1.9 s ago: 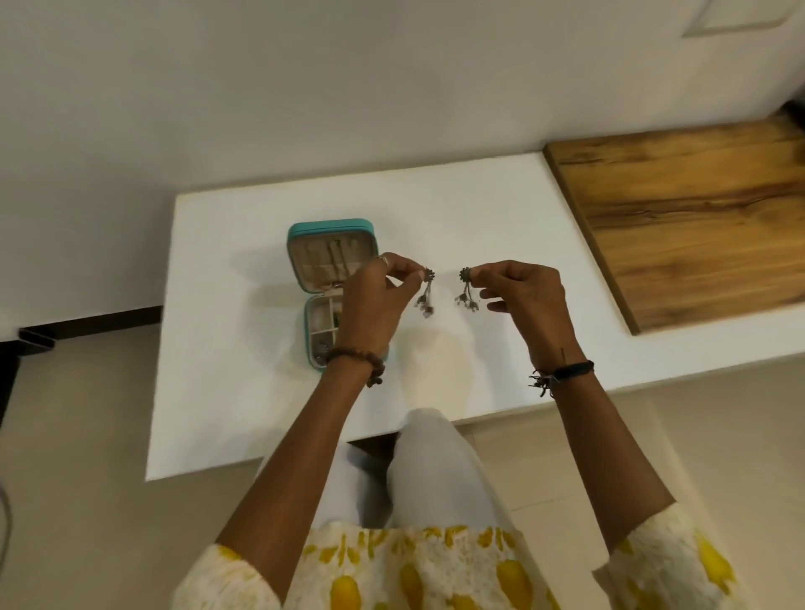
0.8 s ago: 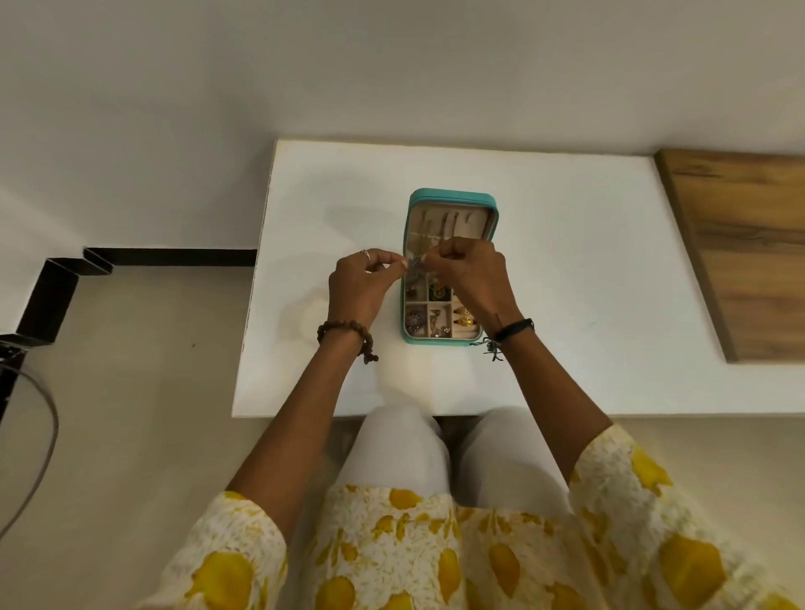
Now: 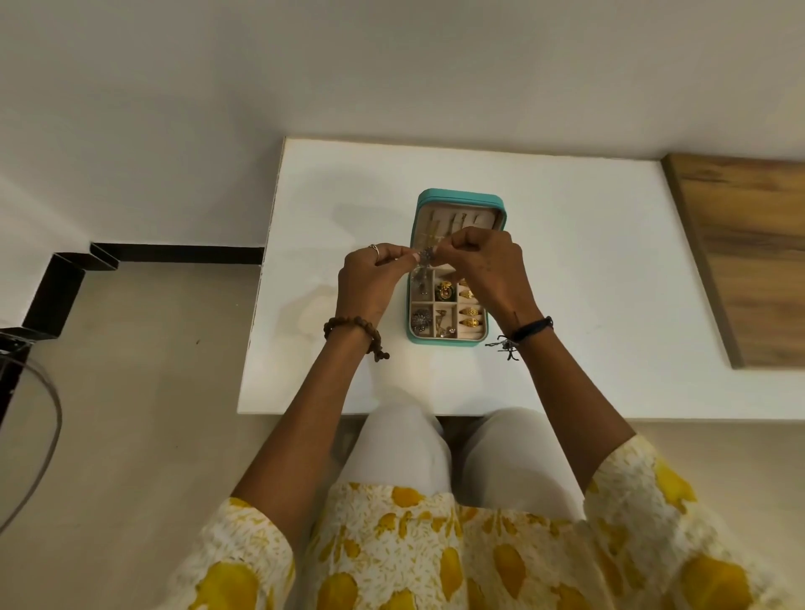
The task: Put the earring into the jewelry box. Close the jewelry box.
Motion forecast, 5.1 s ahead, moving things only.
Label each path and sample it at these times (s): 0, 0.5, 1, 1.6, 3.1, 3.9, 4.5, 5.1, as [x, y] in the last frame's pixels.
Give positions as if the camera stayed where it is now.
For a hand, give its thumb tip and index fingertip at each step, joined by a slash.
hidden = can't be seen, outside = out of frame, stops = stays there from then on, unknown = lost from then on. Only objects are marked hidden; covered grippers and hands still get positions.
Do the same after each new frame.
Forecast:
teal jewelry box: [453, 270] [453, 270] [453, 270] [453, 270] [454, 308] [510, 340] outside outside
left hand: [413, 251]/[412, 252] [413, 270]/[409, 269] [416, 267]/[410, 263] [407, 273]/[405, 247] [419, 339]/[415, 290] [483, 348]/[434, 304] outside/[572, 486] outside
right hand: [435, 247]/[434, 253] [433, 261]/[432, 270] [435, 261]/[436, 267] [511, 254]/[499, 253] [492, 331]/[487, 295] [541, 371]/[598, 302] outside/[800, 479] outside/[717, 449]

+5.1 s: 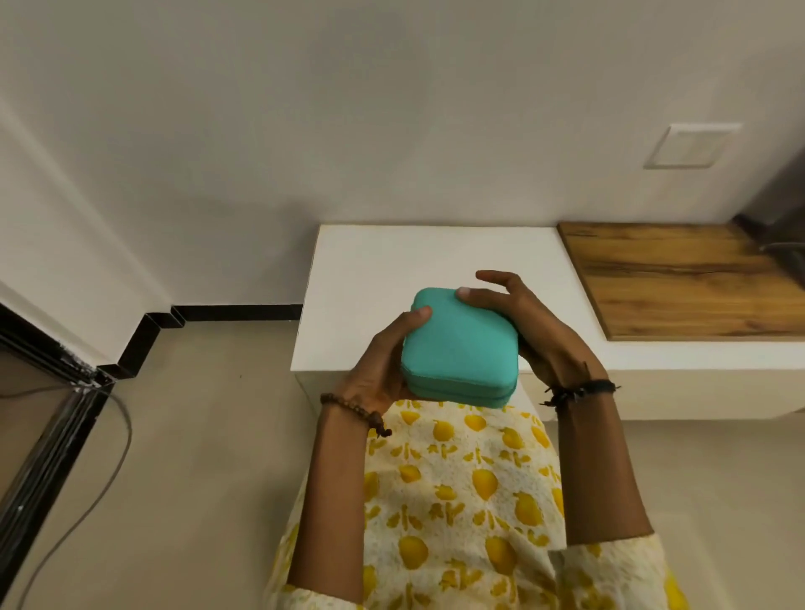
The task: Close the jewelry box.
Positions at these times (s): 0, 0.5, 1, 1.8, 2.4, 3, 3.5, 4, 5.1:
teal jewelry box: [460, 346] [429, 269] [389, 263] [421, 278] [410, 268] [419, 276] [426, 258] [431, 245] [431, 284]
left hand: [444, 316]/[454, 321] [408, 271]/[415, 271] [377, 260]/[386, 262] [377, 276]/[397, 268] [411, 249]/[381, 254] [384, 267]/[398, 254] [417, 252]/[405, 253] [409, 259]/[416, 231] [404, 275]/[393, 278]
right hand: [455, 287]/[468, 272] [473, 246]/[490, 246] [423, 302]/[439, 301] [507, 257]/[511, 259] [433, 324]/[436, 326] [482, 286]/[493, 290] [452, 310]/[468, 292] [514, 246]/[528, 236] [465, 288]/[478, 272]

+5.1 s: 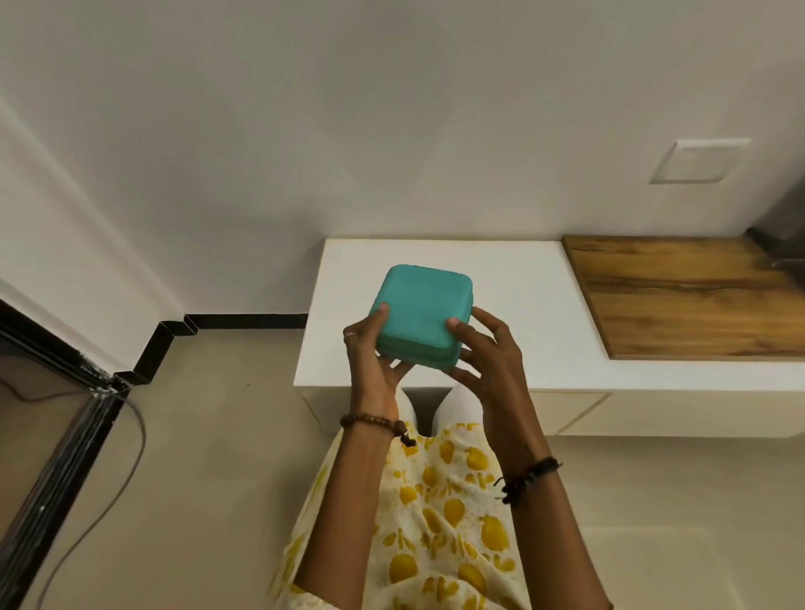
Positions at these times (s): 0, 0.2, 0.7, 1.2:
teal jewelry box: [421, 314] [420, 311] [400, 299] [373, 284]
left hand: [395, 306]/[387, 307] [386, 315]/[385, 315] [390, 324]/[375, 303] [361, 303]/[350, 285]
right hand: [452, 322]/[468, 303] [444, 311]/[455, 302] [408, 314]/[423, 294] [382, 299]/[394, 282]

